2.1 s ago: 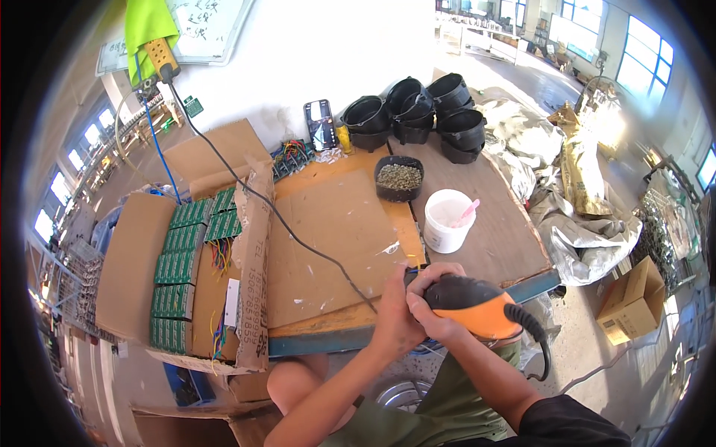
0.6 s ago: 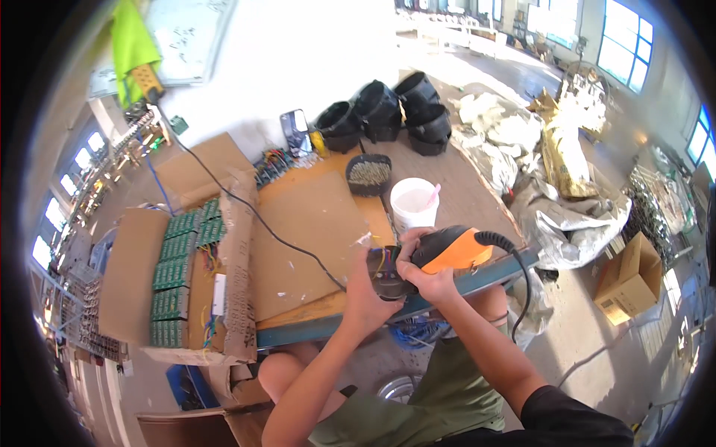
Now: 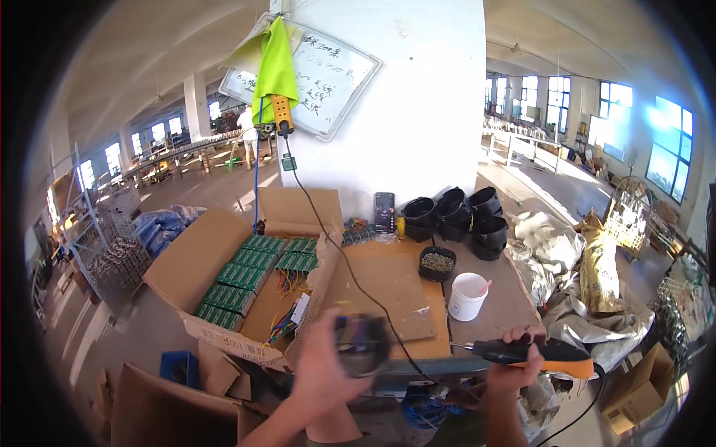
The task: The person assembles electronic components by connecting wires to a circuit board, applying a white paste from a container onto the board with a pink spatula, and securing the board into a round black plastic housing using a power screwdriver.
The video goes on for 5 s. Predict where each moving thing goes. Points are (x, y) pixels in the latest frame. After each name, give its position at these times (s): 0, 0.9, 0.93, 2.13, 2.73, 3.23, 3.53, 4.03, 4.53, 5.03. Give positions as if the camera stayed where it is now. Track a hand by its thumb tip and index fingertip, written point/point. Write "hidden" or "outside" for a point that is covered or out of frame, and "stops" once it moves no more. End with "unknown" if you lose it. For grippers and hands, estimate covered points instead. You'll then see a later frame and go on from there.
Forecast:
orange and black power screwdriver: (530, 355) (501, 327) stops
green circuit board with heat sink and colored wires: (298, 311) (298, 311) (298, 311) (280, 306) (276, 307) (395, 344) (425, 346) (423, 351) (420, 352) (421, 344)
left hand: (366, 376)/(330, 317) (191, 435)/(169, 431) (177, 412)/(154, 405) (286, 316)/(281, 310) (278, 314)/(270, 306) (390, 325)/(392, 321) (420, 327)/(419, 320) (421, 326)/(414, 330) (411, 330)/(411, 335) (408, 329)/(409, 344)
right hand: (534, 344)/(529, 329) (495, 336)/(483, 346) (492, 342)/(480, 350) (295, 307)/(290, 294) (295, 290)/(298, 284) (409, 324)/(389, 334) (429, 330)/(415, 339) (425, 342)/(412, 343) (428, 337)/(407, 345) (426, 335)/(415, 344)

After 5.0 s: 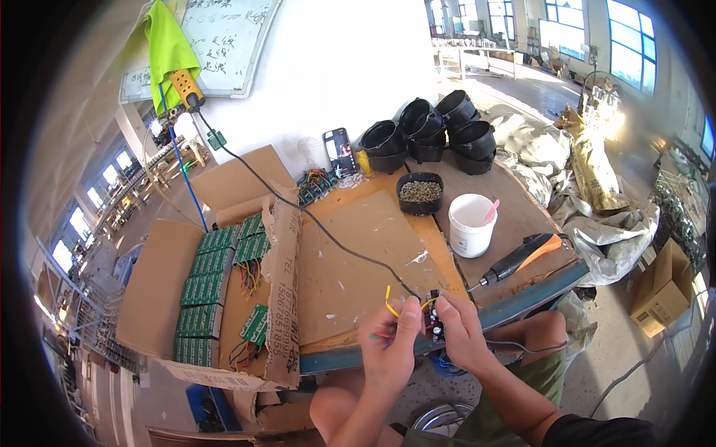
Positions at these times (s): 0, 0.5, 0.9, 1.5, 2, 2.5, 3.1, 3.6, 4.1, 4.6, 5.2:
green circuit board with heat sink and colored wires: (434, 317) (460, 293) (471, 291) (452, 304) (468, 300) (474, 296) (457, 313) (462, 310) (468, 301) (493, 331) (445, 308)
left hand: (410, 303)/(418, 323) (499, 348)/(489, 347) (432, 323)/(416, 299) (448, 329)/(446, 318) (477, 343)/(471, 337) (500, 376)/(480, 360) (444, 320)/(437, 308) (453, 323)/(448, 312) (465, 342)/(469, 323) (433, 317)/(440, 290) (471, 329)/(458, 290)
right hand: (438, 301)/(426, 315) (472, 280)/(447, 290) (489, 262)/(449, 269) (469, 277)/(436, 285) (484, 274)/(449, 283) (488, 276)/(462, 276) (468, 301)/(451, 291) (468, 303)/(455, 296) (457, 310)/(451, 295) (472, 352)/(480, 311) (493, 207)/(504, 206)

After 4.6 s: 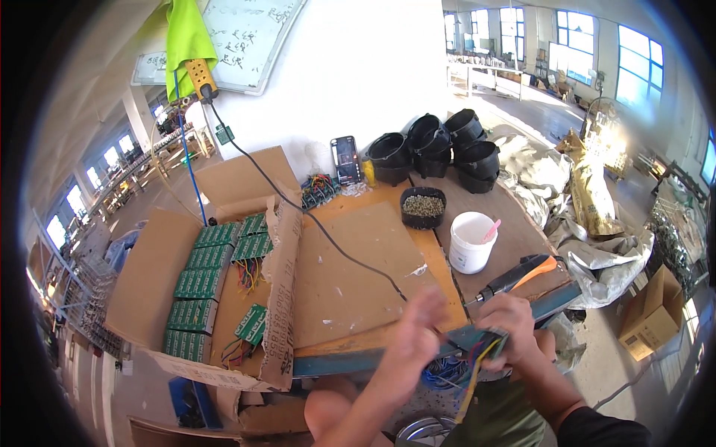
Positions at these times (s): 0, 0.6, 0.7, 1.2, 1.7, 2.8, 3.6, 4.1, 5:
green circuit board with heat sink and colored wires: (488, 344) (442, 321) (443, 322) (425, 308) (421, 232) (413, 226) (425, 254) (422, 253) (428, 261)
left hand: (434, 328)/(439, 303) (466, 343)/(455, 304) (467, 342)/(455, 305) (453, 323)/(438, 297) (424, 247)/(438, 226) (423, 237)/(427, 218) (452, 269)/(432, 245) (454, 264)/(432, 245) (459, 274)/(436, 252)
right hand: (466, 364)/(476, 325) (493, 227)/(503, 227) (487, 222)/(494, 222) (490, 221)/(492, 219) (493, 231)/(498, 227) (503, 206)/(499, 210) (520, 222)/(514, 224) (523, 222)/(518, 232) (524, 218)/(521, 231)

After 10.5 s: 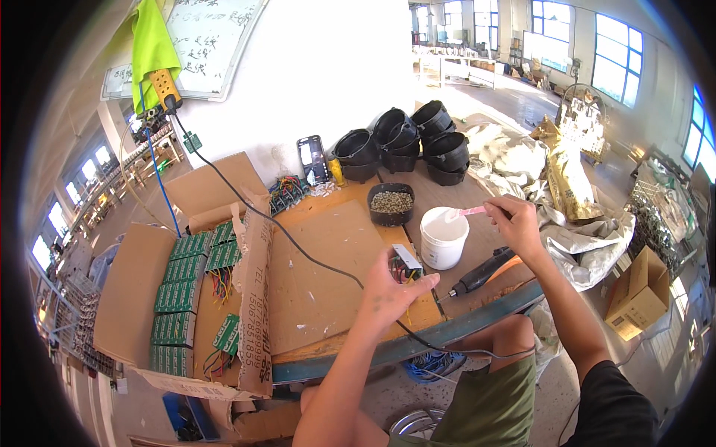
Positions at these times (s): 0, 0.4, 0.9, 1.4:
pink spatula: (469, 211) (469, 204) (471, 203) (474, 228)
left hand: (437, 277)/(404, 254) (437, 277)/(404, 254) (437, 279)/(404, 250) (447, 294)/(418, 246)
right hand: (491, 206)/(490, 202) (496, 194)/(492, 206) (499, 195)/(493, 207) (501, 218)/(491, 227)

